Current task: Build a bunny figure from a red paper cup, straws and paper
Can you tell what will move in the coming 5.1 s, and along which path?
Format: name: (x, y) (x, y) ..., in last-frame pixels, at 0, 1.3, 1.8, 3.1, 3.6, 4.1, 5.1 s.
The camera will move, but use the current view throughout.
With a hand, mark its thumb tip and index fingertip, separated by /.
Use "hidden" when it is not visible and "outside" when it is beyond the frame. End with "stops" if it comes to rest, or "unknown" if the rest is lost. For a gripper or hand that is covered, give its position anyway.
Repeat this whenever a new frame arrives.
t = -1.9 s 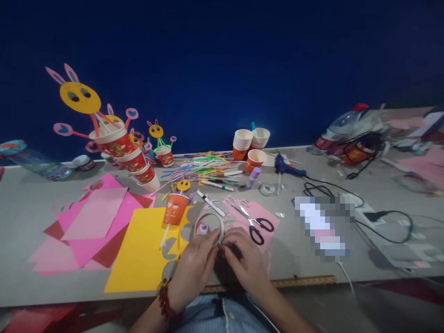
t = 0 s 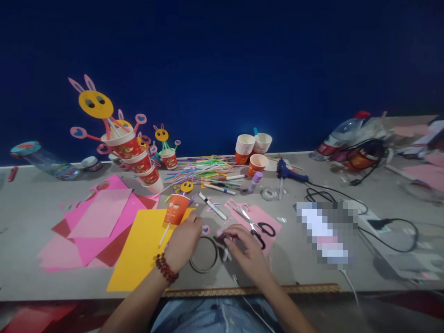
pink paper circle with blue heart: (205, 229) (212, 219) (207, 213) stops
left hand: (201, 227)/(204, 227) (210, 219)/(210, 220) (207, 214)/(205, 217) (210, 217)/(208, 221) stops
right hand: (228, 239)/(223, 234) (218, 217)/(222, 204) (207, 211)/(209, 214) (209, 215)/(208, 203) (213, 213)/(210, 206) (213, 212)/(210, 208) (214, 216)/(211, 215)

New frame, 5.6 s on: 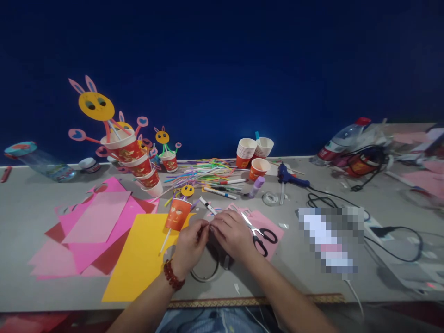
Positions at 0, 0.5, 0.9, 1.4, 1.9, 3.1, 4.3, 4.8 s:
red paper cup bunny figure with purple straw arms: (178, 213) (178, 213) (178, 213) (178, 213) (178, 213) (178, 213) (205, 226) (209, 227)
pink paper circle with blue heart: (210, 223) (210, 224) (210, 224) (230, 212) (231, 210) (216, 238) (241, 213) (237, 209)
left hand: (208, 228)/(211, 227) (208, 227)/(211, 230) (209, 228)/(211, 231) (208, 228)/(209, 231) (209, 228)/(211, 232) (216, 237)/(215, 241) (213, 237)/(195, 213) (217, 238)/(200, 215)
right hand: (214, 225)/(209, 226) (214, 226)/(210, 227) (214, 226)/(211, 228) (235, 210)/(231, 211) (235, 208)/(235, 214) (219, 234)/(221, 232) (246, 212)/(252, 213) (241, 209)/(247, 209)

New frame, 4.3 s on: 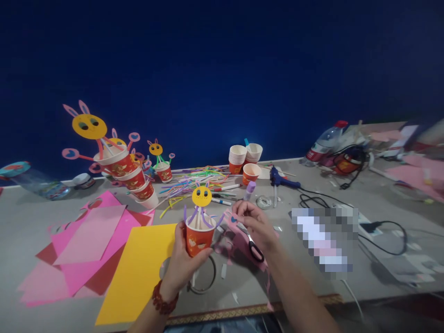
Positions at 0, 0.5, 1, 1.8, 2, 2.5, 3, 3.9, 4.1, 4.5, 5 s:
red paper cup bunny figure with purple straw arms: (200, 234) (204, 235) (203, 235) (203, 235) (204, 235) (202, 234) (203, 235) (181, 225) stops
pink paper circle with blue heart: (232, 218) (228, 215) (227, 215) (226, 215) (225, 215) (225, 214) (225, 215) (200, 208) stops
pink paper circle with blue heart: hidden hidden hidden hidden hidden hidden hidden hidden (218, 249) (212, 241) (210, 236)
left hand: (208, 245)/(189, 222) (212, 246)/(194, 224) (211, 245)/(194, 224) (211, 246)/(193, 223) (211, 246)/(194, 223) (210, 245)/(192, 224) (210, 246)/(192, 223) (187, 231)/(175, 219) unknown
right hand: (236, 217)/(242, 218) (232, 215)/(238, 215) (230, 214)/(236, 215) (222, 216)/(228, 221) (223, 214)/(228, 221) (220, 219)/(227, 221) (220, 219)/(224, 220) (220, 246)/(218, 245) (220, 245)/(218, 247) (218, 237)/(215, 238) (215, 233)/(216, 234)

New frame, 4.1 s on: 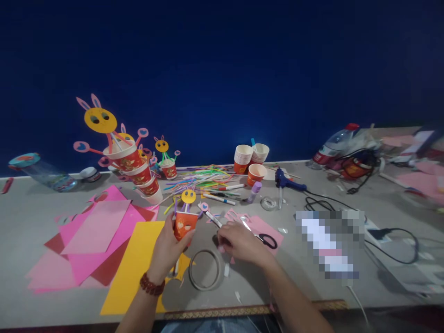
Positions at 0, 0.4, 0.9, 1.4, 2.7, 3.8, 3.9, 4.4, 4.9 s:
pink paper circle with blue heart: (221, 248) (216, 239) (215, 235) (213, 232) (212, 234) stops
right hand: (224, 244)/(221, 246) (222, 236)/(219, 237) (220, 232)/(221, 232) (217, 234)/(215, 232) (217, 235)/(214, 237) stops

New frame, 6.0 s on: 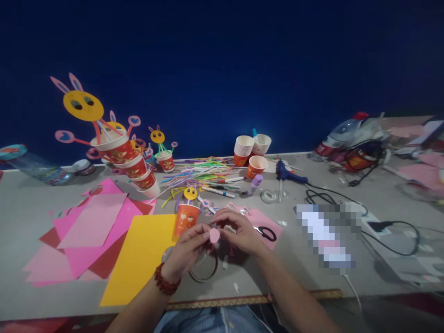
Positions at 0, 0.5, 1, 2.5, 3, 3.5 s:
red paper cup bunny figure with purple straw arms: (187, 218) (187, 218) (187, 218) (212, 251) (217, 256) (223, 261)
pink paper circle with blue heart: (214, 235) (213, 235) (213, 232) (205, 229) (205, 218) (209, 217)
left hand: (211, 232)/(212, 239) (218, 237)/(216, 243) (217, 233)/(213, 238) (214, 243)/(206, 215) unknown
right hand: (217, 230)/(214, 225) (217, 232)/(220, 233) (215, 229)/(220, 230) (212, 229)/(212, 234) (210, 212)/(215, 217) (210, 214)/(216, 219)

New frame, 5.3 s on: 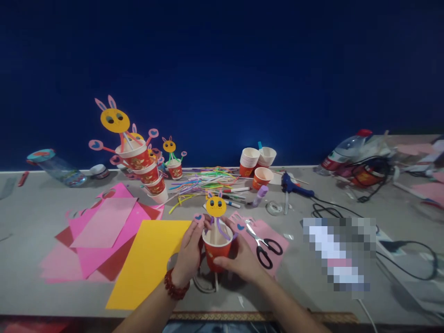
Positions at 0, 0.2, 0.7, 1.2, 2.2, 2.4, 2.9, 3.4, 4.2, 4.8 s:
red paper cup bunny figure with purple straw arms: (218, 248) (218, 247) (220, 253) (233, 263) (217, 238) (212, 230) (208, 236) (212, 232) (218, 235) (218, 235)
pink paper circle with blue heart: (240, 226) (239, 224) (246, 233) hidden hidden hidden (236, 237) (235, 211) (237, 213) (237, 210)
pink paper circle with blue heart: (198, 218) (197, 218) (198, 225) (228, 274) (214, 222) (209, 215) (208, 209) (197, 201) (198, 207) (199, 207)
left hand: (203, 234)/(205, 223) (202, 235)/(202, 223) (202, 233)/(209, 238) (227, 269)/(238, 261) (210, 224)/(218, 225) (210, 217)/(211, 217) (208, 215)/(211, 217) (199, 208)/(200, 208) stops
right hand: (217, 262)/(219, 218) (217, 259)/(220, 219) (245, 253)/(235, 214) (249, 279)/(243, 282) (216, 221)/(215, 223) (213, 213)/(213, 214) (208, 210)/(211, 211) (249, 199)/(229, 193) (214, 251)/(214, 227) (216, 251)/(213, 230)

